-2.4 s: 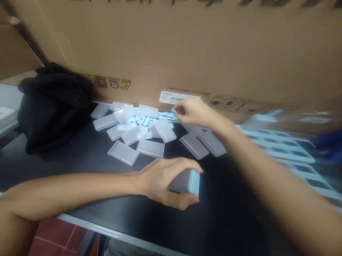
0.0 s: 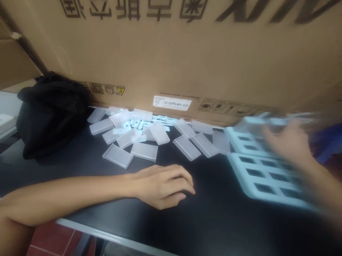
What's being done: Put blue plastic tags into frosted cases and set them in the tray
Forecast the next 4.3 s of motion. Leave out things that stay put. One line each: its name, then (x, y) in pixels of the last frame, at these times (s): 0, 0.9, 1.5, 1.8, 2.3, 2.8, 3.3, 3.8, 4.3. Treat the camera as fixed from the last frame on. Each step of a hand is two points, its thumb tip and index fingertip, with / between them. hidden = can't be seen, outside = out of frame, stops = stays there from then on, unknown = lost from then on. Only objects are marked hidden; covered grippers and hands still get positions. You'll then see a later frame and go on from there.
frosted plastic case: (187, 147) (187, 147) (187, 147) (187, 147) (187, 147) (187, 147) (199, 147) (197, 173) (190, 174)
blue slotted lid: hidden hidden hidden hidden hidden (189, 177) (187, 178) (180, 178) (178, 180)
left hand: (183, 197)/(191, 193) (180, 190)/(189, 184) (182, 194)/(193, 178) (182, 195)/(191, 179) (182, 191)/(184, 186) (183, 195)/(182, 179) (180, 185)/(176, 178) (177, 180)/(177, 171) (176, 180)/(175, 173)
right hand: (257, 124)/(286, 118) (266, 126)/(279, 118) (190, 127)/(189, 127) (167, 131)/(166, 129) (185, 129)/(189, 134) (191, 161)/(192, 157) (202, 153)/(201, 148) (208, 175)/(197, 163) (200, 177)/(185, 164)

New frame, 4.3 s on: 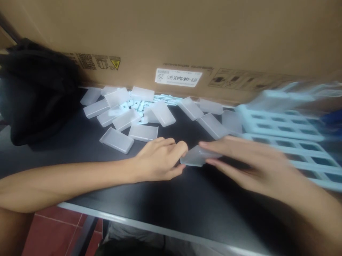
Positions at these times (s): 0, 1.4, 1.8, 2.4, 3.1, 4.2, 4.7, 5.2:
frosted plastic case: (199, 156) (170, 159) (175, 158) (186, 156) (196, 155) outside (336, 97) (338, 97)
blue slotted lid: (183, 163) (194, 160) (197, 163) (198, 152) (196, 146) outside outside outside
blue plastic stick: hidden hidden (159, 97) (218, 93) (200, 140) hidden hidden hidden
left hand: (181, 163)/(180, 155) (187, 171)/(181, 150) (191, 173)/(194, 161) (184, 166)/(188, 148) (182, 159)/(183, 141) (183, 169)/(188, 171) (181, 169)/(187, 172) (180, 170)/(183, 174)
right hand: (210, 159)/(195, 144) (180, 104)/(175, 104) (169, 100)/(166, 100) (200, 108)/(203, 80) (184, 153)/(183, 130) (308, 95)/(338, 86) (284, 106)/(327, 97) unknown

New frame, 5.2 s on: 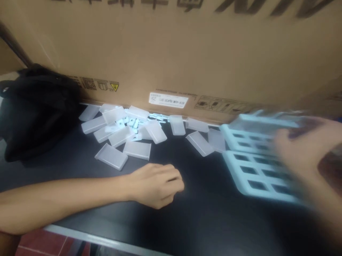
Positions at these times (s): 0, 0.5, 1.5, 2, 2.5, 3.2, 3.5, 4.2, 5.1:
frosted plastic case: (177, 126) (177, 126) (177, 126) (177, 126) (176, 137) (195, 169) (188, 173) (180, 173) (188, 174)
blue slotted lid: hidden hidden (172, 113) (172, 157) (175, 160) (175, 177) (175, 180) hidden (164, 173)
left hand: (171, 188)/(173, 191) (171, 189)/(173, 189) (170, 191)/(172, 191) (172, 184)/(174, 180) (173, 183)/(176, 169) (170, 185)/(174, 170) (170, 181)/(172, 168) (170, 182)/(171, 169) (173, 183)/(174, 166)

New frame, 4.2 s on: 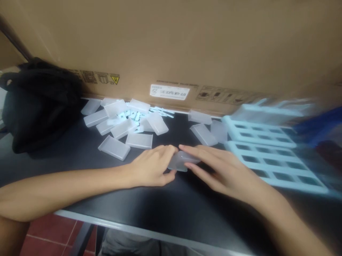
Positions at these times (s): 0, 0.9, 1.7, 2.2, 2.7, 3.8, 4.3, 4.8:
frosted plastic case: (183, 161) (192, 161) (163, 164) (168, 161) (171, 161) (310, 123) (304, 122) (293, 124)
blue slotted lid: hidden (167, 161) (182, 165) (186, 162) (182, 155) (315, 113) hidden hidden
blue plastic stick: hidden hidden (163, 110) (195, 116) (192, 151) hidden hidden hidden
left hand: (173, 170)/(173, 158) (175, 171)/(176, 154) (178, 174)/(173, 162) (178, 171)/(178, 158) (177, 166)/(176, 154) (179, 170)/(181, 164) (180, 171)/(179, 167) (180, 169)/(178, 166)
right hand: (188, 164)/(178, 148) (200, 164)/(195, 158) (169, 116)/(165, 112) (187, 123)/(187, 123) (192, 157)/(186, 153) (285, 118)/(309, 111) (285, 119)/(302, 115) (273, 121)/(299, 117)

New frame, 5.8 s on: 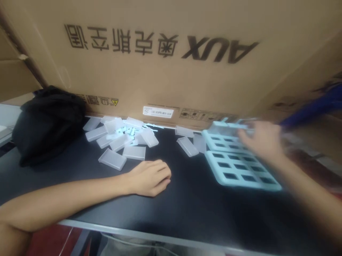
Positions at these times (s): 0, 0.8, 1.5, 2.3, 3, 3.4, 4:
frosted plastic case: (188, 146) (188, 146) (188, 146) (180, 133) (149, 122) (144, 125) (140, 126)
blue slotted lid: hidden (154, 130) (163, 141) stops
frosted plastic case: (150, 138) (150, 138) (150, 138) (150, 138) (150, 138) (151, 142) (169, 146)
right hand: (229, 129)/(231, 128) (158, 134)/(153, 132) (174, 141)/(178, 140) (184, 142)/(181, 135) (150, 130)/(149, 124) (146, 133)/(144, 128) (141, 134)/(141, 127)

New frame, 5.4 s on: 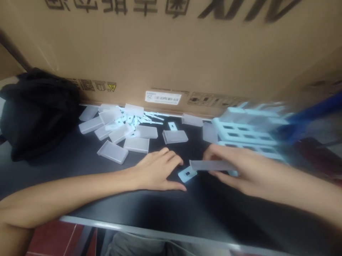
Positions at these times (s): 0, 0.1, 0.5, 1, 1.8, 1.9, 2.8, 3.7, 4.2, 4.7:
frosted plastic case: (211, 166) (208, 166) (196, 166) (190, 166) (172, 161) (171, 162) (170, 162) (187, 148) hidden hidden
blue slotted lid: (188, 174) (187, 175) (181, 171) (180, 170) (186, 158) (188, 160) (181, 157) (199, 138) hidden hidden
blue plastic stick: hidden hidden hidden hidden hidden (155, 119) (197, 142) (206, 131) hidden hidden
left hand: (186, 191)/(181, 167) (188, 190)/(180, 166) (183, 179)/(181, 165) (180, 176)/(180, 164) (179, 168)/(173, 150) (179, 169)/(174, 151) (175, 169)/(173, 150) (180, 168)/(171, 151) (179, 172)/(178, 167) (177, 171)/(178, 168)

